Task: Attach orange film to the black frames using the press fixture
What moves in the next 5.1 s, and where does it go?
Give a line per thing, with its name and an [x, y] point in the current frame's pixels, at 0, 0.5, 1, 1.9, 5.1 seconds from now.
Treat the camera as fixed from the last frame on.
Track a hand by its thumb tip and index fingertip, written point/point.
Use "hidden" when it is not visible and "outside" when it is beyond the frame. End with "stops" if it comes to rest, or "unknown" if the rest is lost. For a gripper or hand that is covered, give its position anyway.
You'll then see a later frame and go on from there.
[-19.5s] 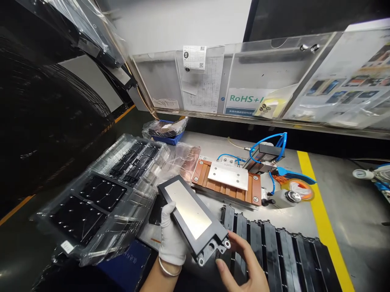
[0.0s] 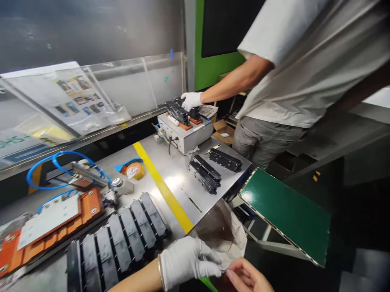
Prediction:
orange film sheet: hidden outside [18, 283] [51, 228] hidden
black frame with pale panel: [74, 268] [74, 268] [74, 268] [74, 268] [43, 230]
left hand: [220, 271]/[221, 265] outside outside [24, 244]/[14, 251] [30, 247]/[41, 234]

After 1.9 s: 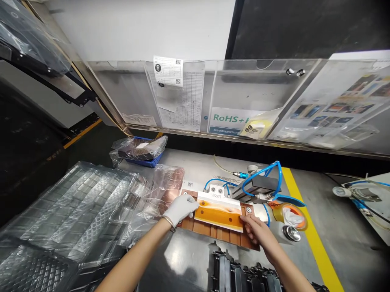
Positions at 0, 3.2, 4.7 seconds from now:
black frame with pale panel: [215, 269] [219, 214] [222, 291]
left hand: [196, 206]/[194, 208] [225, 240]/[226, 227] [177, 262]/[182, 256]
right hand: [240, 214]/[244, 224] [270, 278]/[260, 260] outside

